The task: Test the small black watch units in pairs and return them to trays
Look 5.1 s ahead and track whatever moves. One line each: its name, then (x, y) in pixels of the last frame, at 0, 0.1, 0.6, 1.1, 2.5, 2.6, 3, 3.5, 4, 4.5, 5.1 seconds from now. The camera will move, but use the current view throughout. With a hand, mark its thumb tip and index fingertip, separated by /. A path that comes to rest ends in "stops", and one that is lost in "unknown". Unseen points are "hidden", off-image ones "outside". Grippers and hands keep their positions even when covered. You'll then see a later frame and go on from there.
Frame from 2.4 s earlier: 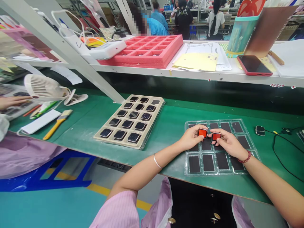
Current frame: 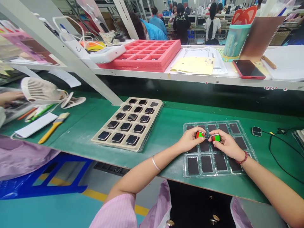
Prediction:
small black square watch unit: (200, 136) (201, 135) (200, 137) (201, 135) (201, 134) (201, 134) (201, 134) (198, 127) (200, 127) (202, 135) (202, 136)
small black square watch unit: (216, 138) (216, 138) (219, 139) (217, 136) (214, 135) (214, 136) (214, 136) (218, 133) (221, 129) (216, 137) (216, 138)
left hand: (206, 139)/(206, 133) (206, 138)/(205, 135) (205, 135)/(204, 137) (204, 140)/(207, 131) (205, 139)/(207, 131) (205, 140)/(207, 132) (205, 141)/(207, 130) (198, 131)/(203, 123) (196, 124)/(203, 125) (205, 140)/(208, 130) (205, 141)/(208, 132)
right hand: (214, 142)/(210, 135) (213, 142)/(210, 137) (214, 139)/(213, 141) (214, 141)/(211, 133) (215, 142)/(210, 132) (215, 141)/(210, 131) (214, 141)/(209, 131) (222, 129)/(214, 127) (225, 127)/(216, 128) (213, 141)/(211, 133) (213, 142)/(210, 135)

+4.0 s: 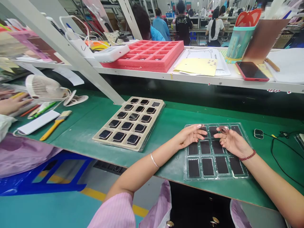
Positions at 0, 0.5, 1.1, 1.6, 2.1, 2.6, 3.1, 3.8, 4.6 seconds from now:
small black square watch unit: (202, 129) (204, 136) (204, 137) (204, 138) (204, 137) (204, 138) (205, 138) (204, 136) (211, 153)
small black square watch unit: (223, 131) (218, 139) (218, 140) (217, 140) (217, 140) (217, 139) (219, 140) (218, 140) (253, 164)
left hand: (198, 125)/(204, 127) (207, 142)/(210, 131) (207, 142)/(210, 133) (205, 144)/(210, 135) (207, 144)/(210, 135) (208, 142)/(210, 136) (207, 141)/(211, 134) (204, 144)/(211, 135) (206, 181)/(221, 145)
right hand: (227, 129)/(218, 130) (215, 142)/(213, 135) (215, 143)/(212, 136) (215, 144)/(212, 136) (215, 145)/(211, 136) (216, 143)/(211, 138) (216, 144)/(212, 138) (216, 144)/(212, 137) (270, 167)/(240, 147)

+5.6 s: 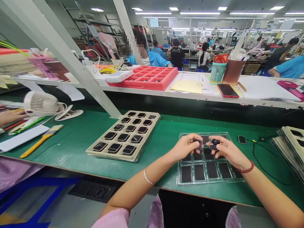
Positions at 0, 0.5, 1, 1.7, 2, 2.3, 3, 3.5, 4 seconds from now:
small black square watch unit: (198, 144) (150, 191) (194, 135) (196, 141) (196, 139) (198, 138) (199, 141) (199, 140) (197, 139)
small black square watch unit: (215, 144) hidden hidden (207, 141) stops
left hand: (202, 144)/(203, 141) (153, 181)/(181, 147) (192, 146)/(199, 133) (200, 145)/(200, 139) (199, 143)/(200, 134) (199, 139)/(200, 131) (200, 143)/(201, 136) stops
right hand: (215, 145)/(210, 139) (254, 187)/(231, 158) unknown

